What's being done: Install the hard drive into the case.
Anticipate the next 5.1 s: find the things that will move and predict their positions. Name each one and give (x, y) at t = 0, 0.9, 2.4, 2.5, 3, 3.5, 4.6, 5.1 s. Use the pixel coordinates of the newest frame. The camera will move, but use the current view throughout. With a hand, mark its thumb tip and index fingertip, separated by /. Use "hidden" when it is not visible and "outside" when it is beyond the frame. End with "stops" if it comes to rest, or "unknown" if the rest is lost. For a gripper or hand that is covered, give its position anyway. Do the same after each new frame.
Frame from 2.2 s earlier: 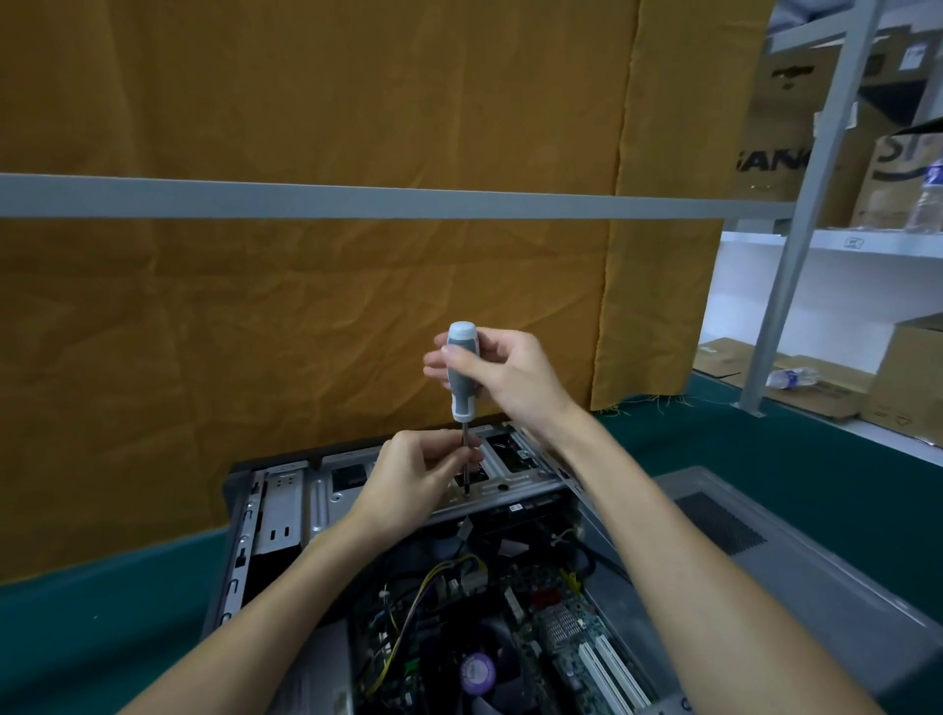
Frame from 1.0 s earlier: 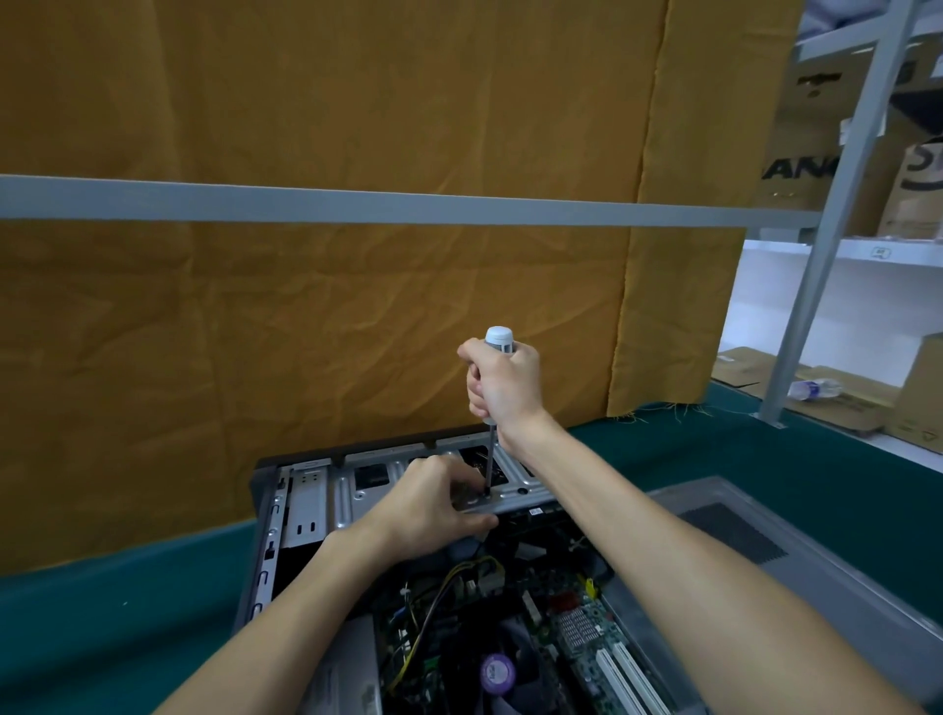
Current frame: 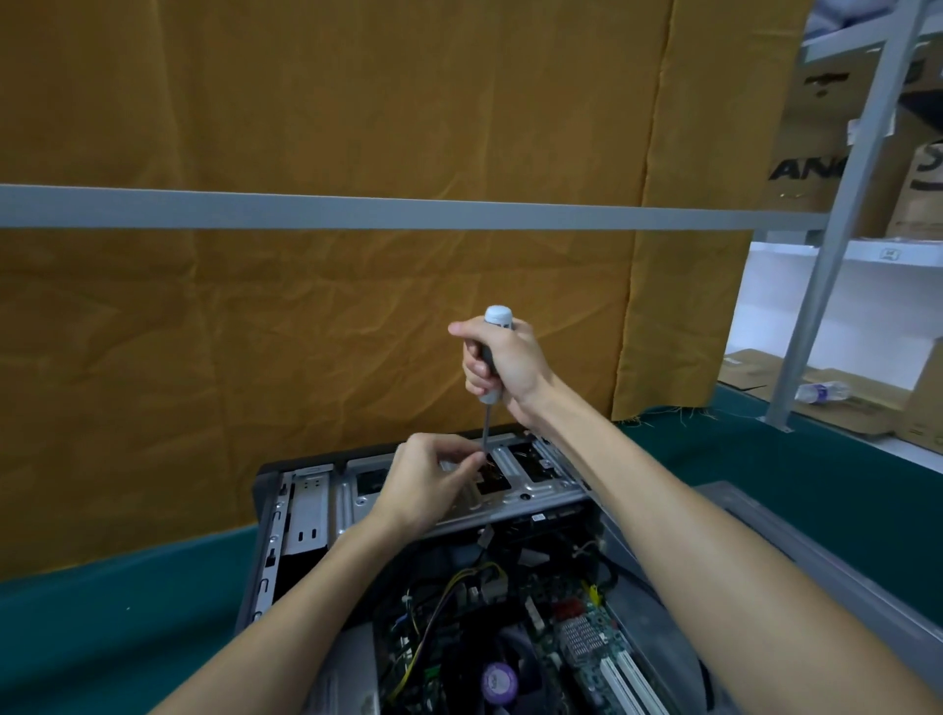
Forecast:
gray and white screwdriver: (492, 382) (478, 386) (502, 369) (525, 364) (556, 380) (557, 379) (554, 382) (548, 382)
left hand: (482, 451)/(486, 453) (450, 467)/(476, 454) (499, 438)/(499, 445) (521, 435)/(522, 439) (547, 447)/(546, 445) (546, 443)/(546, 444) (516, 455)/(544, 446) (519, 457)/(542, 450)
right hand: (448, 331)/(476, 354) (441, 344)/(467, 359) (459, 321)/(482, 341) (483, 317)/(506, 336) (522, 335)/(537, 354) (522, 335)/(538, 355) (526, 348)/(540, 359) (512, 349)/(533, 363)

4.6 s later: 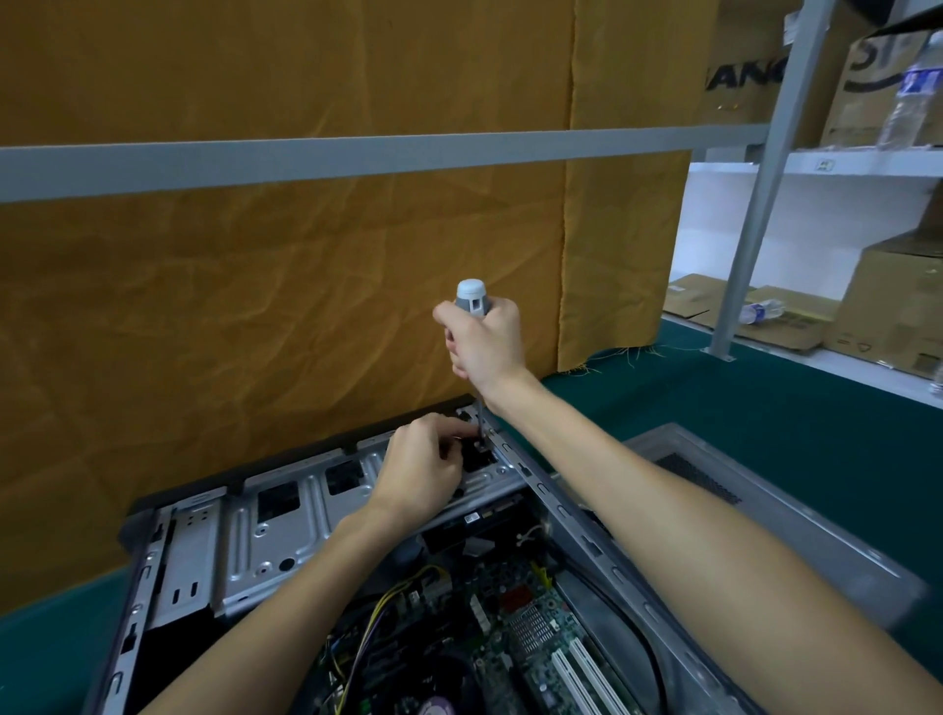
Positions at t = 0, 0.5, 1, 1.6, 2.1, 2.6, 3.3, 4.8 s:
gray and white screwdriver: (476, 358) (468, 360) (574, 431) (563, 436) (562, 406) (596, 374) (612, 406) (568, 375)
small screw: hidden hidden hidden hidden (486, 360) (480, 441) (481, 456) (505, 458)
left hand: (446, 441)/(477, 427) (449, 443)/(476, 430) (458, 439)/(470, 404) (464, 437)/(473, 409) (482, 369)/(488, 357) (480, 445)/(486, 438) (495, 466)/(484, 459) (511, 477)/(517, 448)
right hand: (440, 320)/(456, 334) (422, 324)/(447, 340) (543, 438)/(546, 436) (529, 434)/(538, 441) (481, 354)/(493, 371) (593, 303)/(599, 323) (627, 349)/(628, 366) (563, 319)/(566, 330)

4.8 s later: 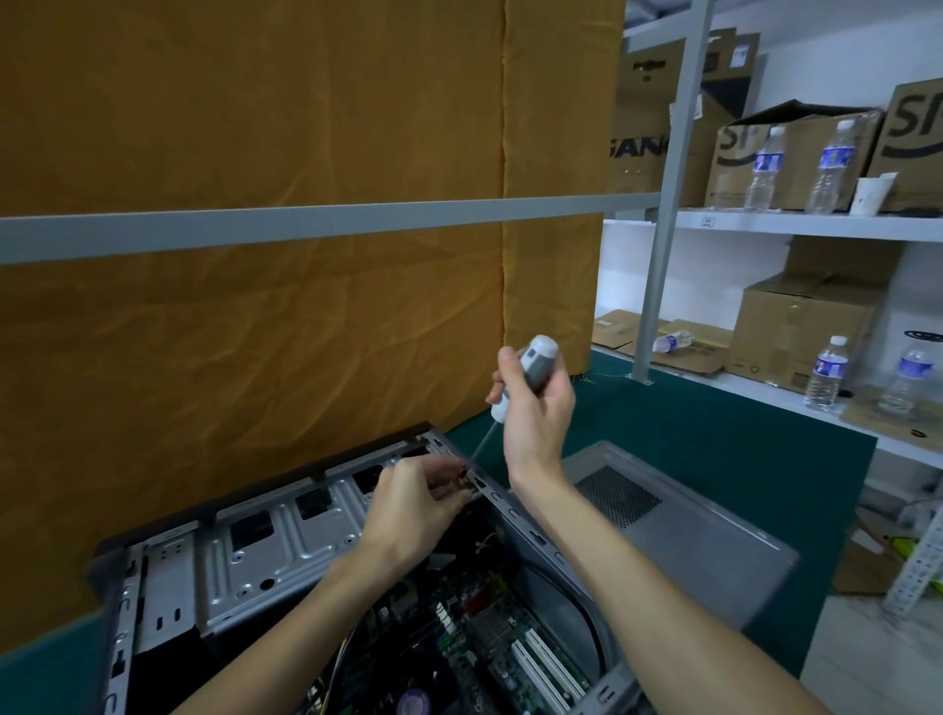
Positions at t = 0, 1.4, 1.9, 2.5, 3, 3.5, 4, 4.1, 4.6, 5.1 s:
gray and white screwdriver: (511, 397) (464, 394) (462, 397) (450, 398) (443, 399) (472, 398) (464, 398) (461, 396) (440, 404) (456, 403)
left hand: (468, 489)/(472, 463) (466, 462)/(462, 446) (462, 448)/(479, 433) (464, 447)/(461, 421) (445, 440)/(466, 434) (470, 439)/(473, 430) (467, 436)/(471, 435) (469, 459)/(473, 446) (466, 532)/(447, 469) (468, 527)/(455, 461)
right hand: (506, 352)/(508, 361) (435, 350)/(442, 360) (445, 354)/(444, 346) (430, 365)/(439, 348) (459, 369)/(440, 335) (436, 357)/(451, 344) (423, 344)/(438, 354) (422, 338)/(440, 362) (390, 367)/(421, 381) (428, 361)/(442, 374)

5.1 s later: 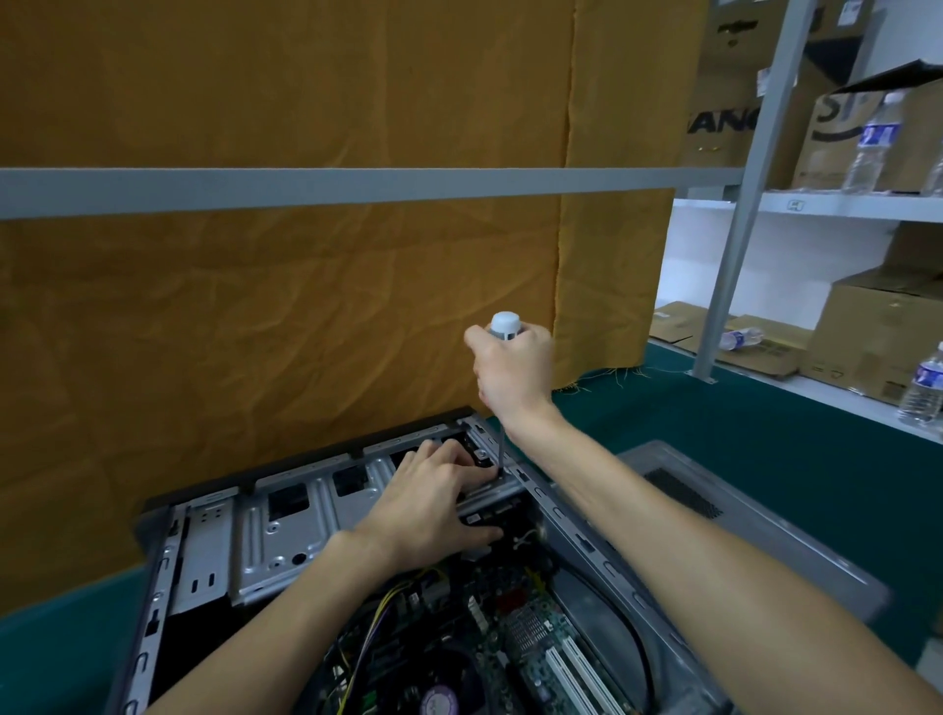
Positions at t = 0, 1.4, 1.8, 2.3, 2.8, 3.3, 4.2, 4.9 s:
gray and white screwdriver: (504, 388) (653, 500) (683, 538) (669, 562) stops
black SATA data cable: (633, 563) (633, 563) (633, 563) (609, 527) (570, 462) (481, 549) (481, 539) (496, 465)
left hand: (507, 521)/(497, 450) (512, 511)/(499, 452) (510, 514)/(497, 454) (508, 515)/(496, 455) (477, 419)/(492, 415) (502, 506)/(506, 473) (480, 490)/(502, 498) (438, 453)/(459, 452)
right hand: (475, 341)/(490, 355) (596, 493)/(606, 482) (594, 496)/(599, 475) (590, 495)/(576, 472) (548, 372)/(554, 348) (493, 530)/(510, 502) (488, 545)/(483, 555) (540, 483)/(516, 501)

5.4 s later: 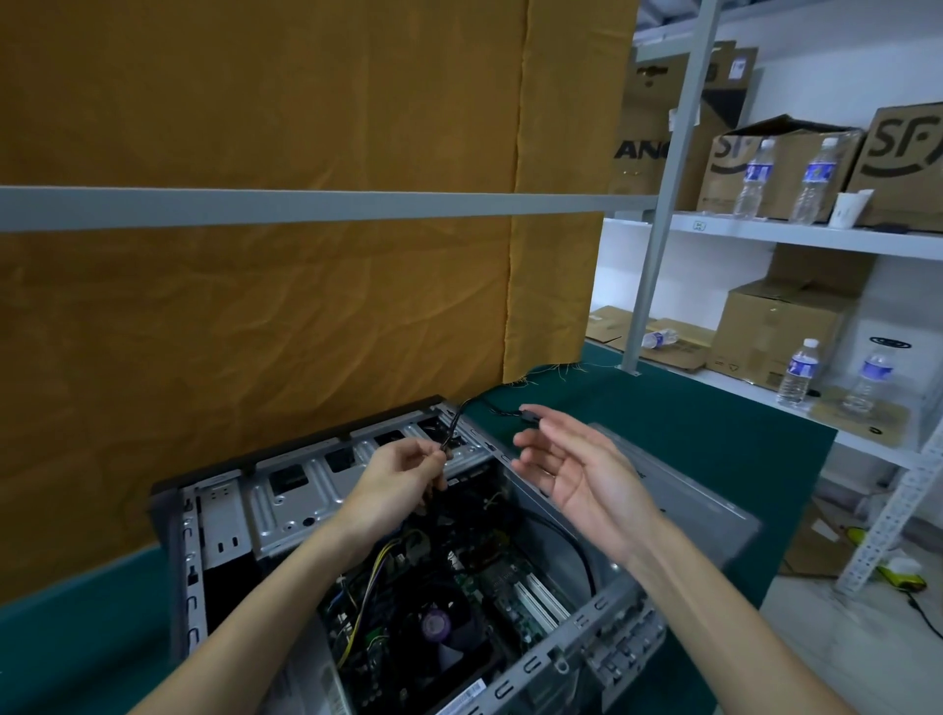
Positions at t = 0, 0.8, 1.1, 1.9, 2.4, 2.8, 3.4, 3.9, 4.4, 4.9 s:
black SATA data cable: (479, 408) (467, 445) (494, 458) (498, 500) (488, 498) (492, 509) (482, 534) (497, 552) (493, 542) (485, 532)
left hand: (440, 446)/(450, 463) (409, 424)/(413, 432) (431, 442)/(428, 459) (489, 470)/(499, 455) (494, 471)/(488, 446) (508, 482)/(510, 447) (499, 456)/(502, 472) (461, 486)/(489, 455) (461, 489)/(490, 457) (459, 491)/(478, 468)
right hand: (538, 429)/(515, 410) (524, 474)/(511, 468) (566, 454)/(571, 442) (498, 477)/(479, 497) (487, 484)/(484, 486) (504, 466)/(479, 475) (497, 477)/(467, 478) (493, 505)/(493, 541) (493, 492)/(499, 527) (483, 476)/(484, 505)

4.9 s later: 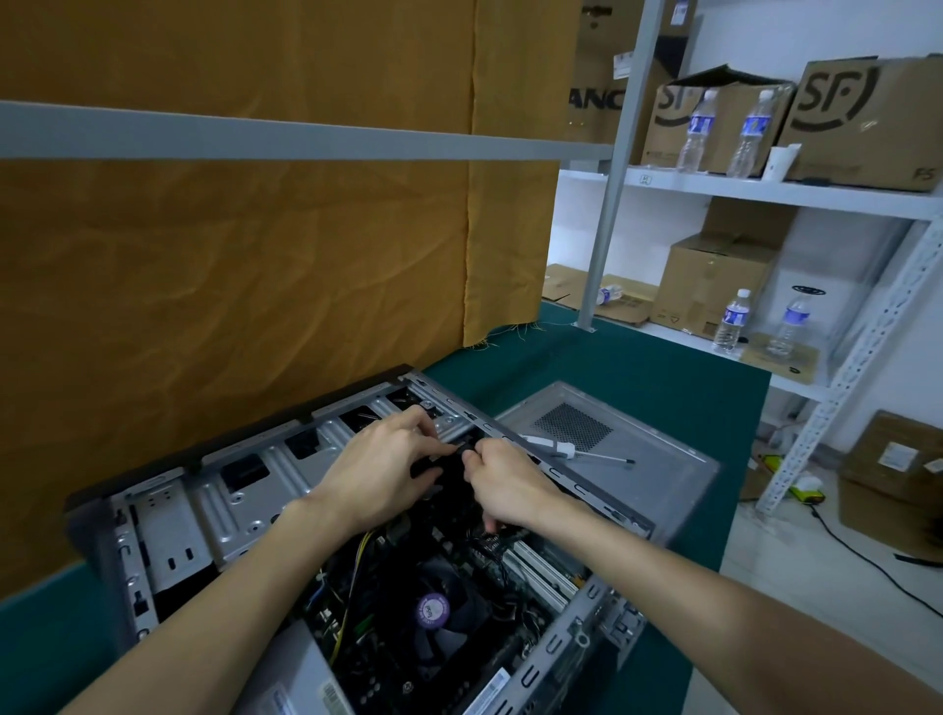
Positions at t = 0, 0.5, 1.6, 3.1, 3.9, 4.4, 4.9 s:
black SATA data cable: (476, 506) (471, 503) (480, 477) (483, 482) (477, 505) (451, 468) (476, 424)
left hand: (443, 466)/(462, 440) (439, 470)/(440, 432) (464, 450)/(433, 439) (465, 450)/(434, 439) (441, 535)/(476, 531) (450, 435)/(434, 453) (443, 405)/(426, 419)
right hand: (466, 447)/(469, 477) (463, 443)/(468, 480) (470, 447)/(456, 421) (476, 445)/(459, 413) (472, 464)/(466, 460) (479, 467)/(454, 447) (466, 462)/(458, 467)

